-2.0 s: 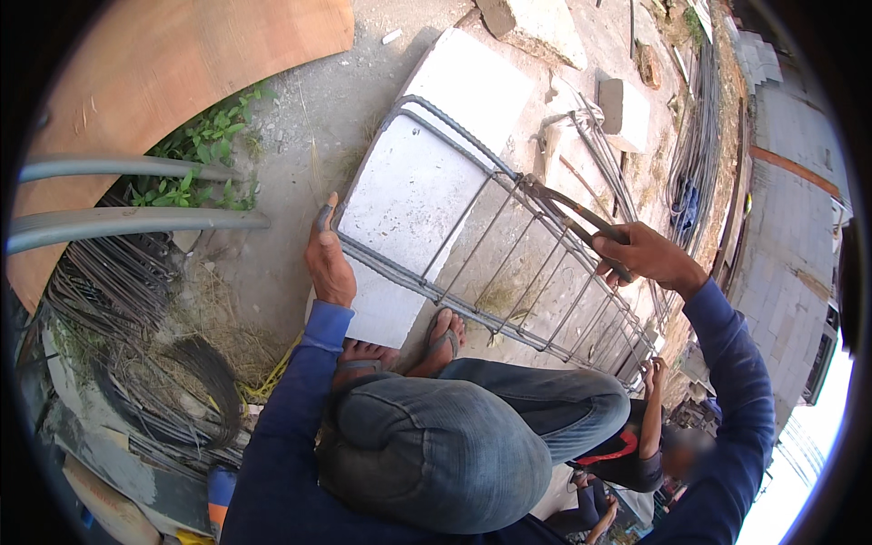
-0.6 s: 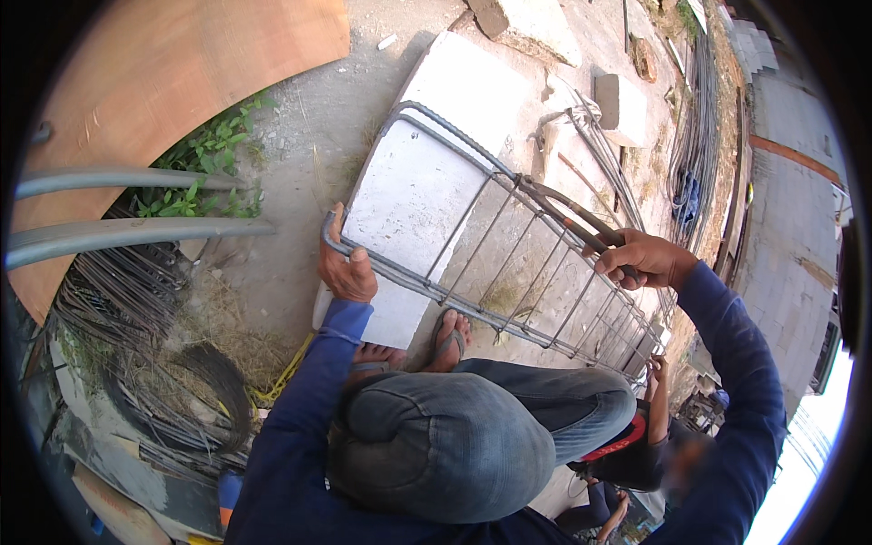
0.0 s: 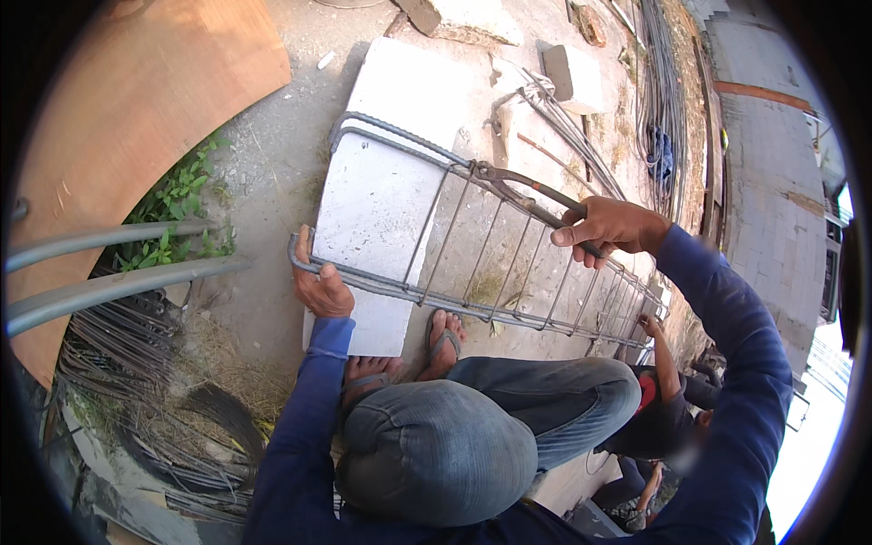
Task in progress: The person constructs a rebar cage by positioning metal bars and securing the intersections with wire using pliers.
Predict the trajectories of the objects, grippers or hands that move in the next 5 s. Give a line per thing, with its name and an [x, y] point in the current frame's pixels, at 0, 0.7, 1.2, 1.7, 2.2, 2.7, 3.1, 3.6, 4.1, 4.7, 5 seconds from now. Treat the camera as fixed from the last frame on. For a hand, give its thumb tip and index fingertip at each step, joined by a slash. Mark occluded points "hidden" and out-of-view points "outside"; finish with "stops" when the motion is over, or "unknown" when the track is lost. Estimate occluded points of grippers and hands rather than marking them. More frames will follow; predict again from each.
long rebar cage: [501, 256] [590, 300] [575, 296] [560, 304] [595, 318] [595, 318] [599, 301] [577, 294] [600, 304] [548, 285] [513, 269]
long-handled steel pliers: [529, 196] [628, 290] [590, 320] [590, 388] [738, 455] [599, 395] [556, 384] [541, 385] [567, 350] [616, 271] [558, 206]
left hand: [317, 267]/[296, 230] [402, 315]/[368, 287] [389, 352]/[355, 313] [366, 347]/[336, 304] [461, 393]/[419, 378] [588, 288]/[596, 258] [589, 205]/[567, 195] [547, 182]/[526, 187] [590, 215]/[562, 210] [533, 170]/[516, 181] [511, 175]/[496, 177]
right hand: [547, 236]/[560, 238] [620, 325]/[620, 320] [598, 354]/[584, 323] [610, 419]/[601, 407] [726, 484]/[733, 459] [597, 411]/[583, 411] [549, 414]/[541, 413] [539, 413]/[533, 409] [559, 411]/[555, 400] [634, 292]/[624, 261] [591, 224]/[568, 187]

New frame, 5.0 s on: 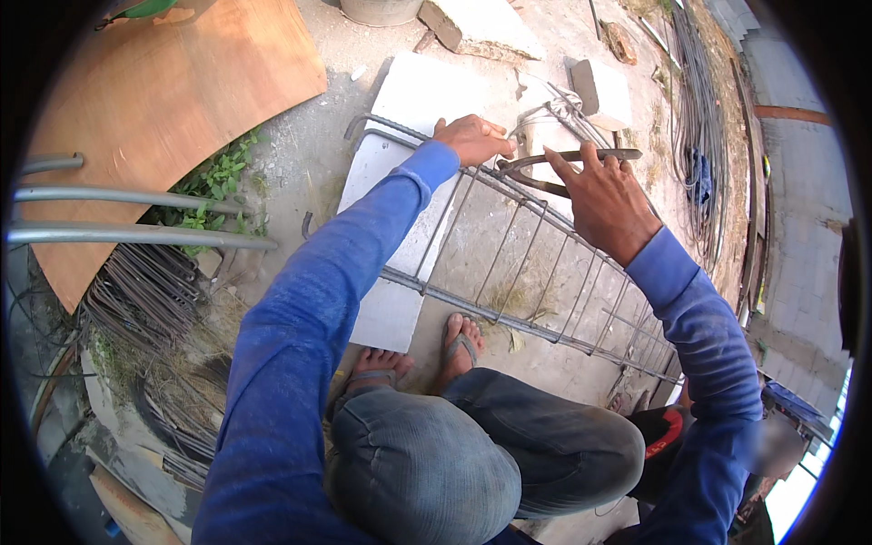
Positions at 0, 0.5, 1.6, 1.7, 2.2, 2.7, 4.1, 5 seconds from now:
long rebar cage: [531, 259] [521, 261] [522, 260] [523, 263] [530, 272] [535, 280] [537, 291] [512, 284]
long-handled steel pliers: [552, 170] [502, 175] [501, 235] [501, 236] [490, 247] [507, 256] [496, 259] [485, 248]
left hand: [514, 148]/[505, 155] [502, 150]/[490, 153] [466, 162]/[467, 162] [463, 164]/[470, 163] [460, 170]/[475, 161] [462, 185]/[466, 180] [458, 134]/[446, 103] [454, 142]/[444, 109]
right hand: [587, 189]/[561, 152] [532, 182]/[525, 166] [502, 231]/[492, 252] [500, 240]/[496, 258] [478, 272]/[476, 287] [500, 269]/[497, 289] [499, 279]/[511, 290] [491, 275]/[506, 287]

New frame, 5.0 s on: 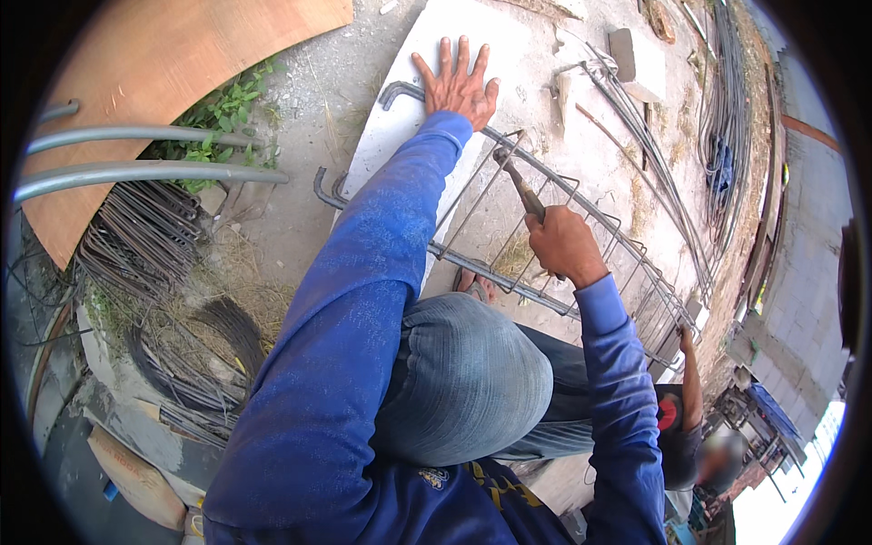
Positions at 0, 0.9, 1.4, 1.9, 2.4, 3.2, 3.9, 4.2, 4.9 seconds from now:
long rebar cage: [540, 234] [539, 254] [544, 244] [581, 245] [581, 245] [581, 245] [581, 245] [581, 245] [628, 243]
long-handled steel pliers: [525, 193] [550, 204] [581, 196] [673, 316] [666, 232] [524, 390] hidden hidden [526, 339]
short piece of tie wire: hidden hidden hidden hidden [799, 455] [786, 425] [775, 458] [792, 396] [626, 151]
left hand: [496, 82]/[487, 47] [488, 95]/[483, 61] [493, 83]/[487, 50] [610, 134]/[603, 103] [791, 453]/[791, 428] [782, 440]/[783, 426] [793, 454]/[776, 445] [785, 349]/[770, 303] [552, 134]/[553, 125]
right hand: [531, 222]/[543, 236] [561, 233]/[569, 235] [603, 236]/[610, 238] [730, 425]/[726, 415] [736, 501]/[744, 482] [633, 468]/[638, 453] [758, 470]/[765, 461] [781, 419]/[779, 397] [626, 172]/[625, 167]

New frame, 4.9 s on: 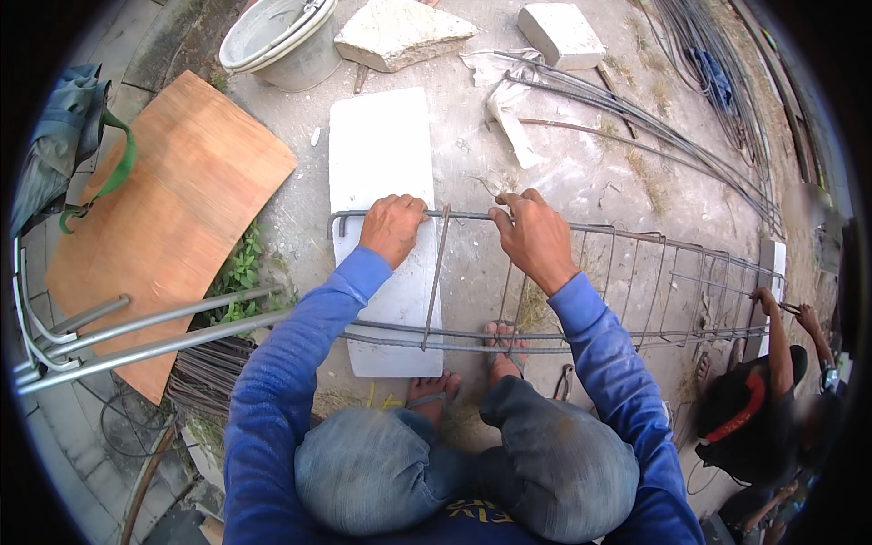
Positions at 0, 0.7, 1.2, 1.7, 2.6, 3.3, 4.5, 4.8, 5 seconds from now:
long rebar cage: [556, 283] [549, 278] [535, 281] [506, 287] [514, 289] [488, 299] [436, 331] [461, 301] [472, 304]
short piece of tie wire: [490, 189] [474, 196] [460, 201] [432, 204] [418, 185] [424, 211] hidden hidden hidden
left hand: [421, 219]/[419, 209] [457, 208]/[433, 223] [441, 209]/[435, 212] [427, 214]/[420, 218] [424, 214]/[422, 218] [422, 229]/[419, 216] [368, 254]/[374, 243] [397, 230]/[397, 223] [409, 228]/[405, 222]
right hand: [498, 216]/[504, 205] [501, 216]/[499, 215] [482, 222]/[479, 216] [437, 231]/[447, 229] [423, 199]/[433, 200] [425, 194]/[448, 206] [373, 373]/[392, 369] [386, 358]/[412, 355] [395, 357]/[418, 354]

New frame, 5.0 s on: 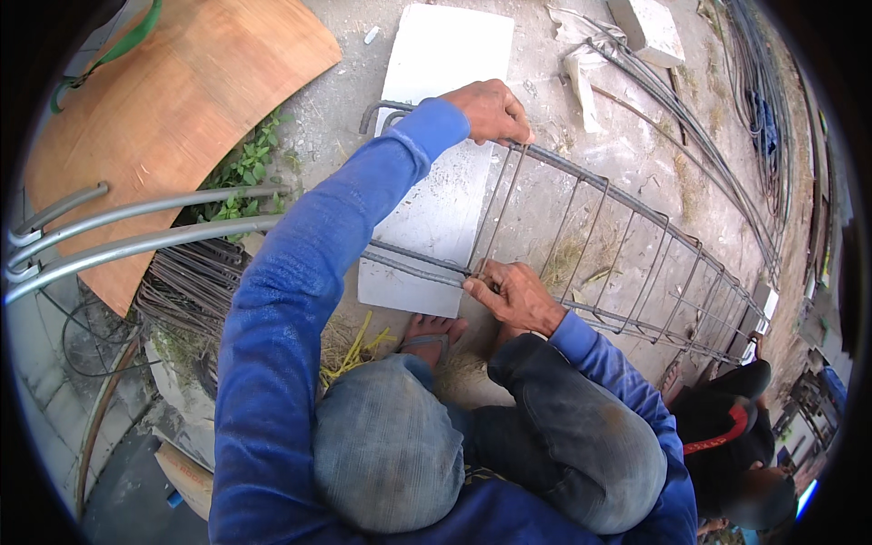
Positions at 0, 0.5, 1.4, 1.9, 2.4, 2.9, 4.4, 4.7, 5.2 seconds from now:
long rebar cage: [579, 245] [575, 254] [608, 242] [610, 240] [615, 242] [613, 242] [610, 230] [614, 227] [618, 206]
short piece of tie wire: hidden [525, 148] [555, 137] [552, 139] [558, 139] [558, 141] [554, 128] [560, 125] [557, 111]
left hand: [536, 142]/[521, 136] [533, 149]/[521, 140] [552, 141]/[537, 135] [555, 139]/[548, 138] [554, 139]/[550, 142] [556, 138]/[551, 138] [557, 123]/[545, 137] [555, 122]/[549, 132] [555, 128]/[552, 124]
right hand: [470, 284]/[489, 287] [510, 270]/[519, 268] [573, 121]/[567, 128] [568, 128]/[576, 129] [584, 137]/[579, 136] [571, 158]/[578, 147] [576, 122]/[583, 132] [569, 110]/[581, 123] [563, 95]/[574, 110]

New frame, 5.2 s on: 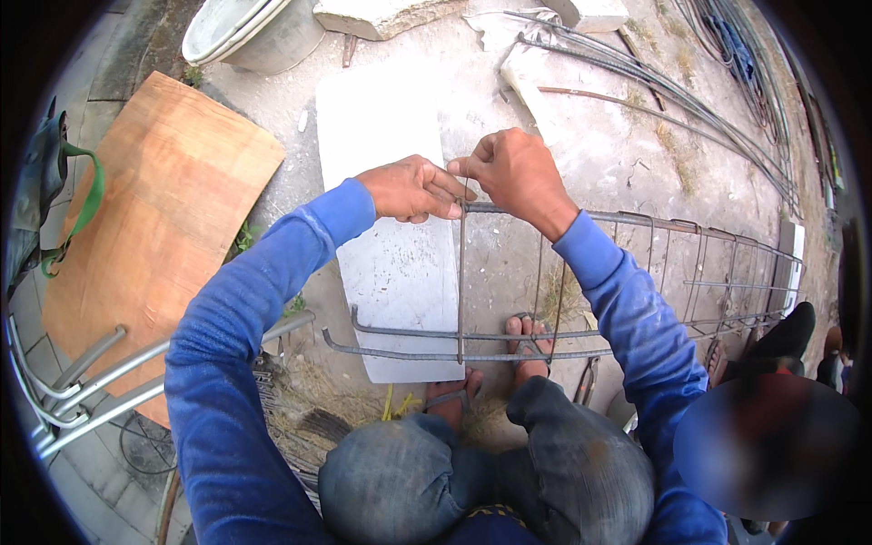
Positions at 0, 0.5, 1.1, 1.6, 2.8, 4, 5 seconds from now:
long rebar cage: [565, 279] [550, 278] [553, 278] [558, 281] [548, 271] [582, 296] [592, 292]
short piece of tie wire: [465, 188] [455, 188] [450, 220] [471, 191] [449, 208] [471, 218] [479, 200]
left hand: [462, 218]/[469, 200] [447, 197]/[452, 202] [444, 203]/[461, 196] [453, 179]/[463, 198] [457, 191]/[457, 201] [484, 208]/[450, 213] [489, 205]/[456, 214]
right hand: [463, 168]/[486, 176] [442, 164]/[467, 170] [441, 256]/[449, 252] [489, 173]/[483, 176] [460, 250]/[452, 231] [448, 261]/[449, 249] [464, 175]/[485, 193]

